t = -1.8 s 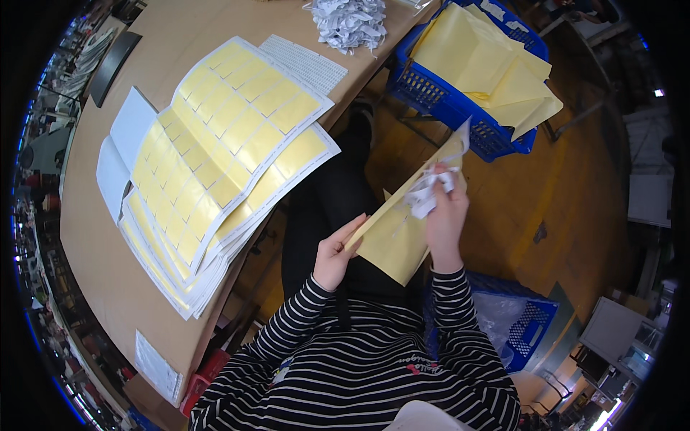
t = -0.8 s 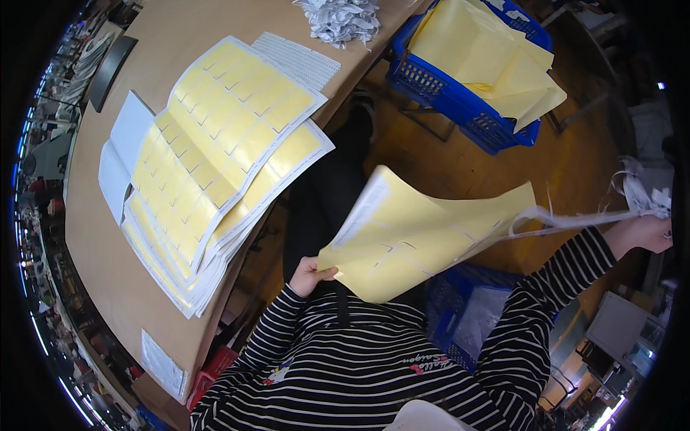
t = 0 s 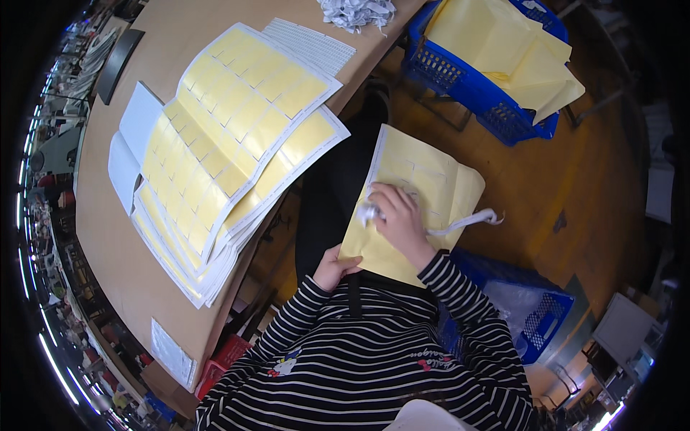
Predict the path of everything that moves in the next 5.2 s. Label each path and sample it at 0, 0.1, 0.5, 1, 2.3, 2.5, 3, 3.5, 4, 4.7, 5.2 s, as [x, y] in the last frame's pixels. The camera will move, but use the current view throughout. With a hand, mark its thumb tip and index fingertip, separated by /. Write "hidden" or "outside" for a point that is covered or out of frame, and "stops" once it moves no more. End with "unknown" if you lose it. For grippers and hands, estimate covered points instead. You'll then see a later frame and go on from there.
yellow backing sheet: [423, 199] [427, 201] [421, 195] [429, 197] [397, 198] [394, 200] [402, 191] [377, 199] [397, 224] [377, 200] [378, 195]
wad of white paper strips: [375, 210] [382, 191] [378, 224] [387, 198] [413, 201] [409, 212] [371, 227] [521, 152] [399, 191] [587, 178] [395, 232]
left hand: [360, 258]/[363, 245] [360, 258]/[363, 245] [363, 260]/[365, 239] [362, 234]/[365, 210] [364, 229]/[369, 213] [361, 236]/[366, 217] [361, 242]/[366, 218] [347, 248]/[350, 222] [372, 248]/[375, 207] [327, 249]/[332, 222] [338, 222]/[339, 212]
right hand: [377, 214]/[373, 199] [389, 193]/[389, 182] [387, 219]/[381, 193] [391, 199]/[392, 185] [414, 193]/[409, 182] [409, 204]/[402, 191] [383, 214]/[375, 205] [532, 131]/[515, 113] [411, 186]/[397, 171] [610, 181]/[612, 163] [384, 247]/[367, 221]

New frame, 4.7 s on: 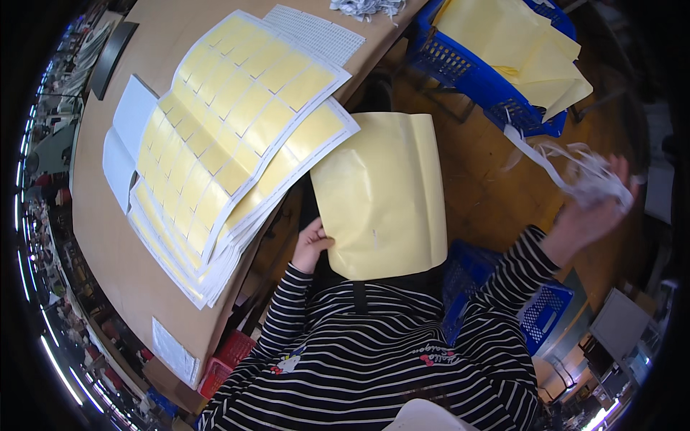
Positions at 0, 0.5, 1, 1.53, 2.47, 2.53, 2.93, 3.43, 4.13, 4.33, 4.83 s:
yellow backing sheet: [383, 194] [384, 190] [366, 184] [370, 200] [385, 199] [385, 199] [386, 195] [418, 171] [521, 3] [509, 24] [509, 24]
wad of white paper strips: [595, 181] [402, 229] [391, 219] [404, 159] [415, 151] [415, 151] [424, 151] [534, 220] [513, 222] [516, 222] [491, 171]
left hand: [331, 244]/[336, 217] [343, 217]/[343, 207] [329, 222]/[330, 211] [322, 231]/[322, 215] [338, 233]/[339, 215] [338, 233]/[339, 215] [333, 225]/[335, 217] [346, 189]/[357, 179] [485, 7]/outside [491, 69]/[472, 33] [520, 195]/[528, 149]
right hand: [618, 185]/[620, 167] [391, 244]/[374, 217] [388, 236]/[369, 208] [409, 161]/[399, 127] [411, 153]/[416, 126] [411, 157]/[419, 133] [420, 155]/[428, 142] [549, 220]/[560, 213] [518, 224]/[530, 219] [525, 226]/[532, 220] [499, 174]/[501, 146]

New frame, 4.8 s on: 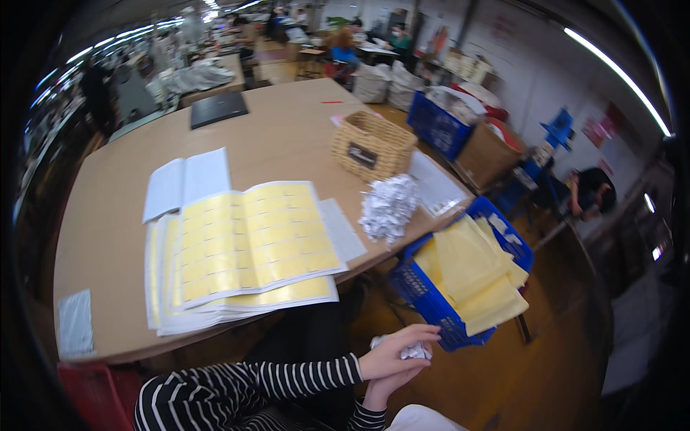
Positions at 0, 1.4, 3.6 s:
wad of white paper strips: [410, 349] [323, 319] hidden
left hand: [425, 363]/[437, 336] [296, 309]/[303, 267] [198, 302]/[178, 288]
right hand: [416, 354]/[423, 338] [344, 327]/[346, 320] [351, 263]/[361, 251]

